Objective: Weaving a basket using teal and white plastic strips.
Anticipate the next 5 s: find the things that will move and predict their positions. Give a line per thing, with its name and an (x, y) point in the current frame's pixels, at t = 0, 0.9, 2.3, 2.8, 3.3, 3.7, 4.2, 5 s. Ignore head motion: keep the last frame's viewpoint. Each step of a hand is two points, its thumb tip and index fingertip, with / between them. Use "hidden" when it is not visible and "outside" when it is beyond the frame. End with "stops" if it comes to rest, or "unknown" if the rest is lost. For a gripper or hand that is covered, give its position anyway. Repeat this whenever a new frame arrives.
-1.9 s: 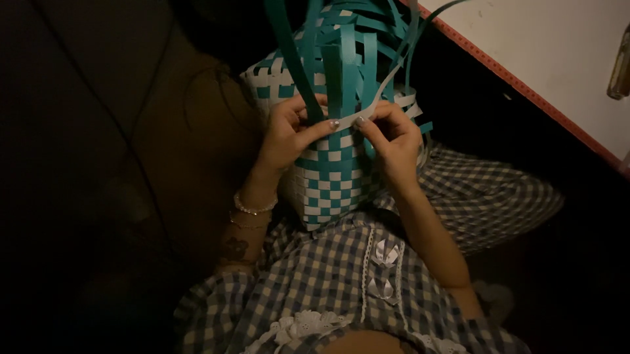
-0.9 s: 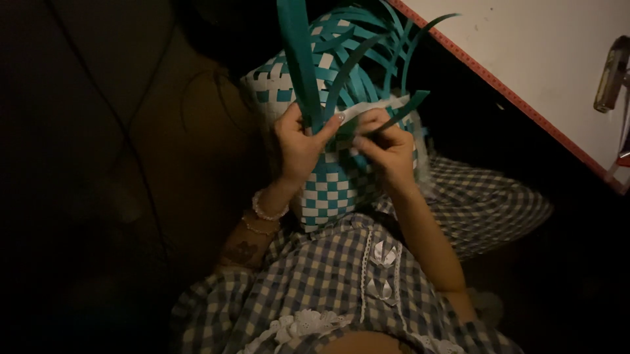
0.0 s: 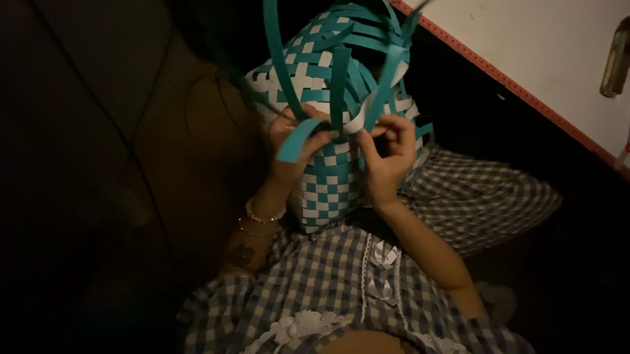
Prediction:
teal and white woven basket: (335, 123) (331, 120) (360, 132) (355, 132) (345, 125) stops
left hand: (336, 128)/(321, 119) (319, 124)/(302, 113) (320, 121)/(302, 129) (326, 130)/(317, 109) (328, 127)/(319, 120) (345, 119)/(332, 114) (351, 131)/(334, 87) (348, 124)/(324, 90)
right hand: (361, 125)/(381, 118) (350, 128)/(370, 113) (370, 135)/(380, 110) (361, 115)/(401, 67) (366, 102)/(374, 102) (373, 137)/(377, 110) (367, 125)/(369, 119) (379, 132)/(377, 127)

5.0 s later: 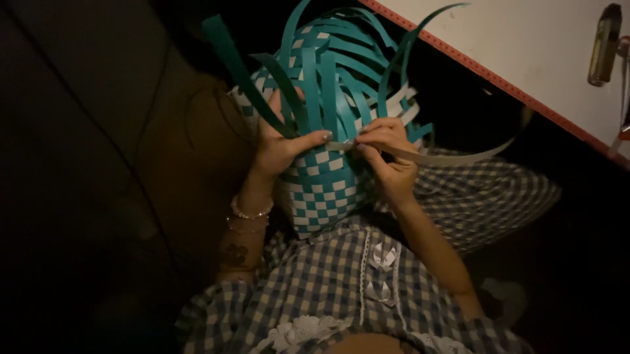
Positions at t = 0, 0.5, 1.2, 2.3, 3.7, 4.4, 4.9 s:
teal and white woven basket: (325, 130) (325, 129) (322, 128) (322, 130) (318, 126) (312, 132) (318, 130)
left hand: (329, 130)/(302, 99) (332, 141)/(291, 100) (332, 141)/(299, 118) (328, 134)/(297, 102) (322, 125)/(287, 118) (323, 121)/(301, 97) (320, 134)/(301, 119)
right hand: (359, 137)/(357, 133) (346, 131)/(347, 116) (336, 134)/(338, 119) (349, 145)/(350, 130) (352, 130)/(382, 129) (358, 145)/(376, 125) (358, 127)/(381, 113)

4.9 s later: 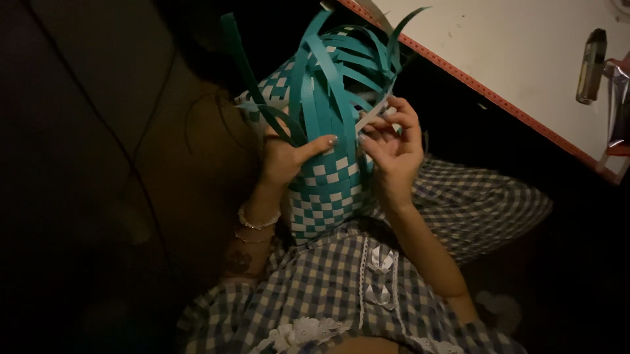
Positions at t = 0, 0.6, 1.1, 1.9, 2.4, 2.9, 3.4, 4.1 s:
teal and white woven basket: (325, 136) (325, 138) (326, 137) (326, 137) (341, 145) (340, 146) (342, 147) (345, 148)
left hand: (327, 140)/(308, 126) (317, 135)/(300, 113) (330, 153)/(303, 93) (325, 153)/(312, 135) (322, 143)/(310, 131) (309, 149)/(316, 142) (323, 143)/(310, 133) (301, 149)/(295, 108)
right hand: (364, 134)/(387, 122) (367, 146)/(379, 135) (361, 140)/(371, 130) (358, 148)/(395, 122) (373, 153)/(376, 143) (369, 149)/(385, 144) (363, 147)/(368, 135) (367, 136)/(368, 132)

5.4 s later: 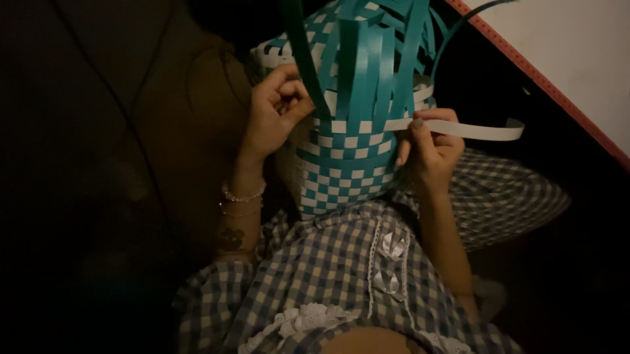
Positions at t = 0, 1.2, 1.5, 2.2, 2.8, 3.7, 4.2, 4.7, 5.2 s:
teal and white woven basket: (345, 116) (371, 104) (371, 103) (369, 101) (363, 101) (360, 102) (350, 112) stops
left hand: (315, 99)/(307, 73) (398, 127)/(374, 127) (381, 124)/(357, 126) (380, 130)/(370, 129) (392, 128)/(380, 129) (392, 123)/(371, 128) (390, 126)/(367, 129) (399, 138)/(372, 124) (399, 128)/(359, 132)
right hand: (416, 119)/(414, 118) (399, 136)/(406, 127) (416, 119)/(416, 106) (406, 111)/(409, 110) (398, 108)/(410, 116) (404, 141)/(425, 130) (398, 143)/(395, 124) (407, 134)/(447, 102) (408, 133)/(498, 115)

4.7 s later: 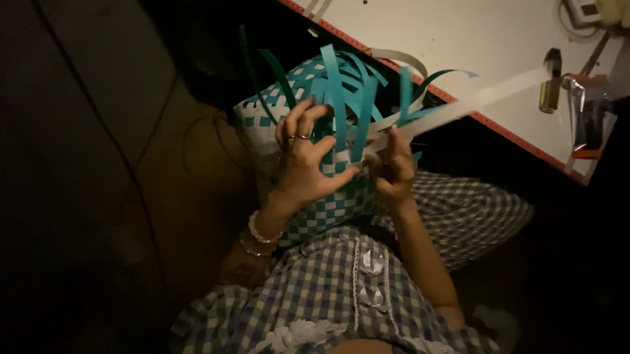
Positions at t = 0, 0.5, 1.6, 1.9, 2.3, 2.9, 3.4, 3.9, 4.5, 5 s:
teal and white woven basket: (317, 148) (319, 147) (324, 145) (322, 144) (327, 141) (326, 142) (320, 143) (322, 144) (328, 143) (330, 142)
left hand: (360, 163)/(335, 154) (359, 155)/(327, 163) (366, 160)/(333, 166) (360, 160)/(331, 173) (359, 150)/(338, 167) (356, 156)/(338, 167) (351, 158)/(332, 169) (363, 155)/(338, 170) (362, 159)/(343, 169) (353, 163)/(343, 153)
right hand: (373, 162)/(395, 131) (370, 159)/(433, 135) (360, 173)/(403, 153) (392, 168)/(424, 167) (382, 154)/(393, 140) (372, 167)/(394, 147) (383, 181)/(388, 158) (368, 155)/(371, 150) (375, 158)/(386, 147) (376, 149)/(383, 144)

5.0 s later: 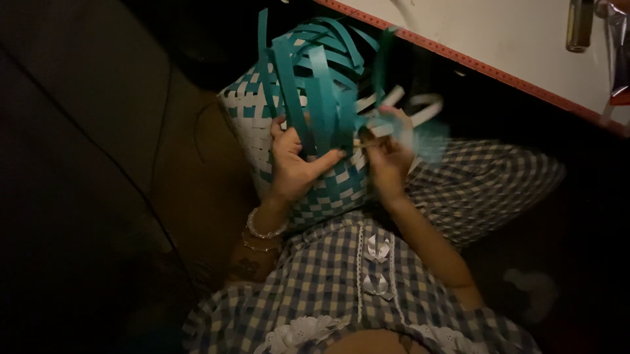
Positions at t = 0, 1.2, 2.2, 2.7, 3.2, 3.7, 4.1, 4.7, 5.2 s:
left hand: (338, 148)/(327, 138) (347, 139)/(321, 136) (334, 140)/(304, 133) (338, 135)/(302, 143) (344, 137)/(306, 144) (339, 149)/(307, 148) (339, 156)/(315, 141) (344, 153)/(301, 153) (325, 129)/(286, 100)
right hand: (366, 127)/(373, 120) (366, 137)/(364, 144) (372, 147)/(393, 134) (379, 151)/(397, 153) (374, 159)/(379, 143) (370, 143)/(380, 137) (369, 127)/(388, 139) (370, 146)/(382, 129) (368, 145)/(397, 102)

